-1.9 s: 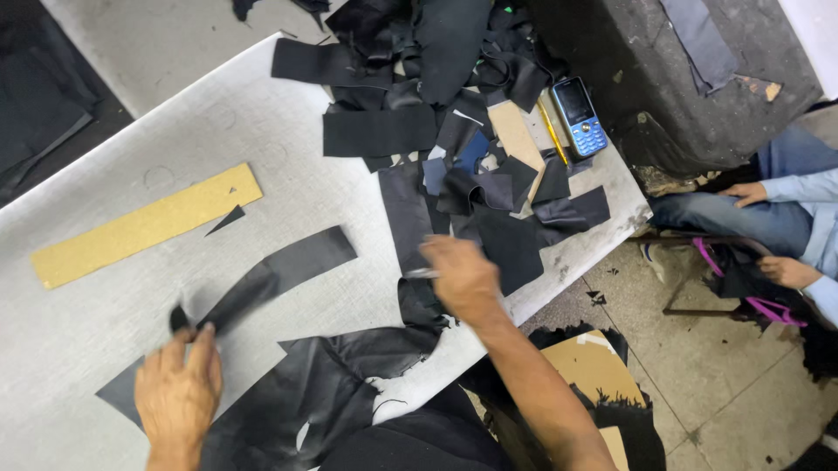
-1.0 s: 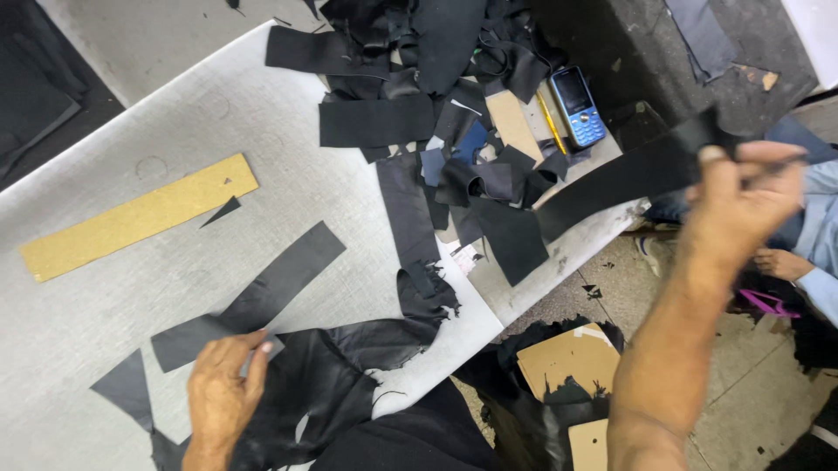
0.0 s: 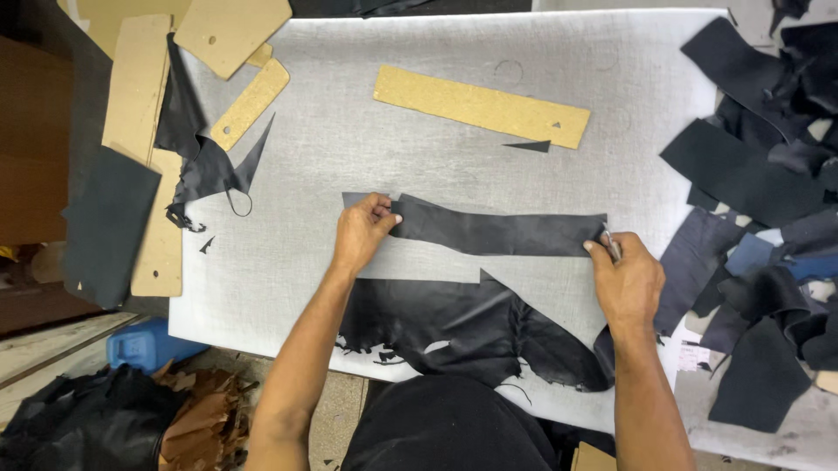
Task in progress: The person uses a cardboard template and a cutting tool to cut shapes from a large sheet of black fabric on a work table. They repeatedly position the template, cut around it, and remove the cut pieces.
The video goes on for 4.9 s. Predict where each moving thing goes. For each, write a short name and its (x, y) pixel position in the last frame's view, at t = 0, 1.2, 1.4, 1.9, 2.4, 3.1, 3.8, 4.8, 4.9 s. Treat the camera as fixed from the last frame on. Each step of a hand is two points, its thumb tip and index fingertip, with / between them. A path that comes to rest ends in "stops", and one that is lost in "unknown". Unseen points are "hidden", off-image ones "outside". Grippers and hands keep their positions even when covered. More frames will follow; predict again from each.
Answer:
small metal cutting knife: (610, 243) (833, 438) outside outside (794, 327) (620, 144) (672, 292) (569, 171) (599, 185)
long black leather strip: (498, 233) (761, 376) outside outside outside stops
wide black leather rectangle: (727, 167) (727, 167) (727, 167) (631, 177) (537, 181) (525, 186) (500, 168) (504, 199) (509, 192)
small black leather rectangle: hidden hidden hidden (668, 123) (633, 116) (616, 100) (617, 262) (526, 167) (527, 159)
pointed black leather offcut: hidden hidden hidden (692, 108) (651, 99) (582, 89) (619, 134) stops
left hand: (397, 216)/(388, 203) (558, 317)/(556, 297) (711, 289)/(726, 263) (600, 171)/(619, 159) (491, 129)/(539, 139) (506, 195)/(517, 156) (484, 189)/(487, 147) (490, 158)/(512, 162) (505, 168)/(509, 160)
right hand: (590, 243)/(610, 240) (799, 427)/(827, 429) outside outside unknown

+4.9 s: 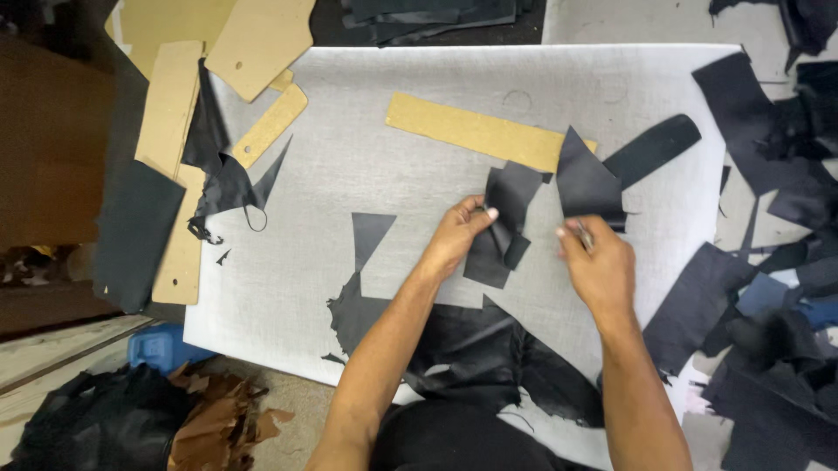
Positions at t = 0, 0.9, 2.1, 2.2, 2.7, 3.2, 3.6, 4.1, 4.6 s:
small metal cutting knife: (581, 235) (631, 283) (635, 285) (599, 313) (699, 363) (689, 371) (799, 132) (657, 210) (663, 270)
wide black leather rectangle: (494, 242) (539, 47) (569, 46) stops
small black leather rectangle: (511, 209) (531, 7) (576, 14) stops
pointed black leather offcut: (588, 183) (588, 183) (504, 179) (519, 174) (790, 40) (759, 107) stops
dark gray leather rectangle: (694, 307) (694, 307) (694, 307) (694, 307) (694, 307) (661, 344) (584, 249) (629, 236) (629, 236)
medium black leather strip: (740, 115) (740, 115) (740, 115) (740, 115) (740, 115) (740, 115) (769, 121) (786, 151) (578, 285)
left hand: (490, 216)/(495, 207) (545, 33)/(505, 5) (450, 204)/(446, 209) (469, 200)/(464, 204) (691, 101)/(688, 88) (615, 328)/(637, 300) (519, 248)/(524, 233) (537, 264)/(541, 220) (523, 303)/(525, 296)
right hand: (559, 236)/(568, 229) (633, 277)/(642, 281) (639, 293)/(644, 288) (618, 320)/(624, 311) (688, 361)/(702, 373) (671, 351)/(669, 318) (774, 146)/(797, 139) (685, 216)/(683, 197) (626, 262)/(633, 249)

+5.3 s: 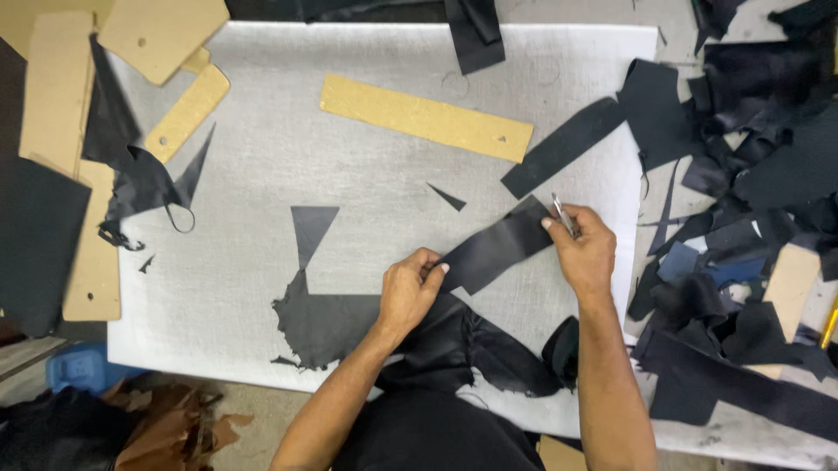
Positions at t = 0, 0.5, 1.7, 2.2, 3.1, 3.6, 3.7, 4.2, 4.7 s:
small metal cutting knife: (564, 217) (583, 230) (653, 160) (484, 285) (548, 284) (530, 384) (477, 407) (508, 372) (532, 288)
medium black leather strip: (495, 251) (470, 57) (436, 34) stops
long tapered black leather strip: hidden hidden (694, 158) (568, 251) (492, 271) (366, 327) (389, 365) (393, 349) (403, 320)
left hand: (445, 260)/(441, 257) (451, 11)/outside (241, 287)/(234, 290) (309, 290)/(301, 281) (439, 271)/(441, 265) (298, 307)/(299, 299) (336, 341)/(333, 334) (317, 322)/(313, 323) (322, 321)/(321, 302)
right hand: (549, 220)/(558, 210) (580, 227)/(587, 224) (664, 174)/(673, 161) (507, 275)/(498, 255) (542, 304)/(554, 272) (505, 387)/(514, 371) (449, 415)/(472, 386) (501, 377)/(498, 365) (518, 287)/(530, 288)

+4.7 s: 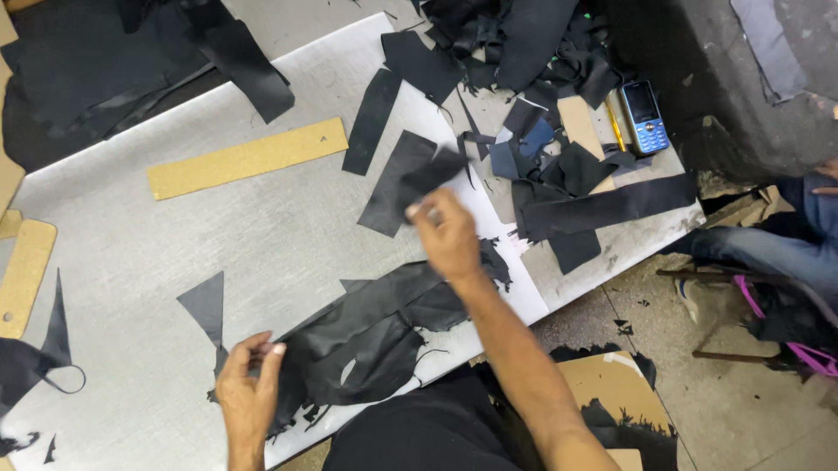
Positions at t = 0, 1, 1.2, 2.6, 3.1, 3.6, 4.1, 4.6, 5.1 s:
small metal cutting knife: (429, 213) (740, 113) (604, 144) (467, 234) (479, 249) (588, 203) (492, 346) (461, 292) (453, 226)
long black leather strip: (609, 208) (609, 208) (609, 208) (609, 208) (609, 208) (605, 212) (498, 302) (411, 342) (390, 315)
long tapered black leather strip: (354, 311) (374, 307) (377, 306) (377, 291) (370, 302) (364, 308) (365, 298) (365, 298) (355, 284)
short matte black leather strip: (435, 173) (515, 159) stops
curved black leather scrap: hidden (653, 137) hidden hidden (607, 140) stops
left hand: (279, 349)/(271, 336) (303, 341)/(308, 332) (309, 344)/(315, 333) (297, 339)/(280, 338) (292, 350)/(273, 349) (281, 350)/(266, 347) (471, 342)/(466, 302) (357, 359)/(356, 354) (295, 355)/(304, 335)
right hand: (419, 218)/(429, 215) (705, 108)/(712, 106) (604, 163)/(621, 138) (453, 243)/(462, 236) (479, 246)/(480, 232) (595, 211)/(592, 196) (505, 330)/(501, 323) (457, 308)/(462, 300) (440, 241)/(451, 224)

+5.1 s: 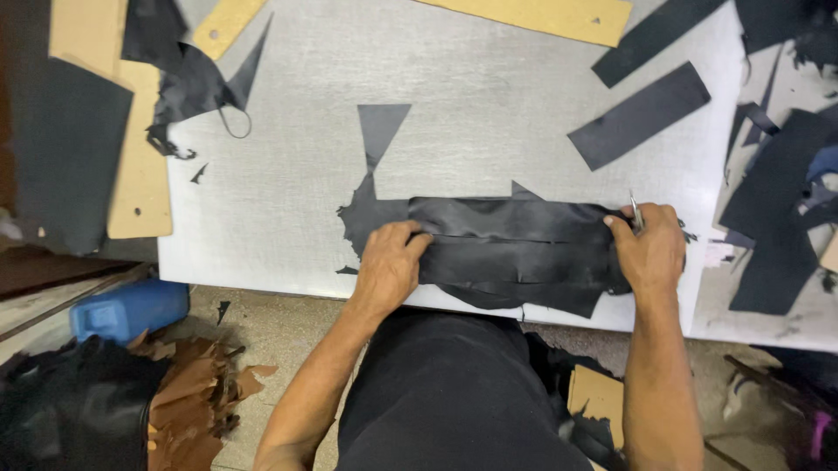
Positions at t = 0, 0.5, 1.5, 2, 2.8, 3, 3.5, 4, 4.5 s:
small metal cutting knife: (636, 213) (688, 253) (584, 307) outside (821, 240) outside outside outside outside
long black leather strip: (517, 264) (519, 286) (505, 298) (753, 314) (817, 300) (791, 294) (774, 290) (792, 288) (778, 291)
long tapered black leather strip: (513, 218) (544, 245) (512, 294) (766, 311) (835, 298) (797, 290) (777, 287) (793, 284) (778, 287)
left hand: (413, 250)/(431, 236) (457, 248)/(459, 236) (444, 278)/(453, 242) (650, 310)/(652, 291) (684, 286)/(697, 264) (678, 281)/(693, 262) (671, 285)/(683, 270) (675, 282)/(679, 266) (764, 47)/(827, 91)
right hand: (610, 220)/(634, 210) (635, 249)/(642, 245) (571, 313)/(588, 316) outside (809, 220)/(822, 212) outside outside unknown

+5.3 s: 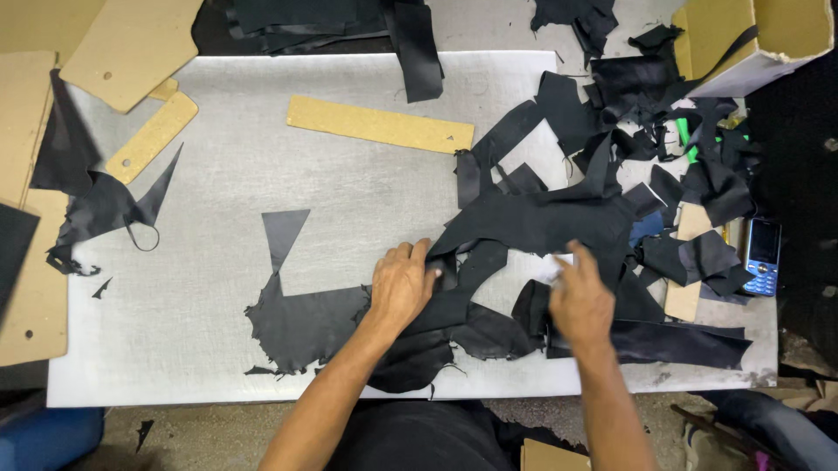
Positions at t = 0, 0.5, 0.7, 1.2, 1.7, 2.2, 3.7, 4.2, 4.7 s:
small metal cutting knife: (563, 262) (594, 276) (542, 238) (526, 259) (535, 290) (528, 314) (535, 277) (549, 300) (599, 329)
ragged black leather remnant with hole: (393, 338) (393, 338) (393, 338) (393, 338) (393, 338) (367, 345) (61, 251) (103, 234) (103, 234)
large irregular black leather hide: (537, 225) (454, 246) (399, 295) (357, 256) (387, 261) (398, 273) (395, 272) (406, 315) (461, 376)
left hand: (435, 275)/(425, 248) (328, 298)/(337, 284) (262, 318)/(238, 315) (244, 311)/(220, 272) (238, 326)/(219, 297) (296, 352)/(289, 338) (61, 287)/(59, 262) (265, 267)/(241, 250) (253, 426)/(255, 420)
right hand: (557, 288)/(553, 266) (585, 273)/(582, 262) (527, 247)/(520, 234) (507, 260)/(517, 251) (510, 289)/(529, 298) (502, 329)/(534, 307) (517, 288)/(540, 294) (523, 305)/(553, 308) (560, 340)/(571, 335)

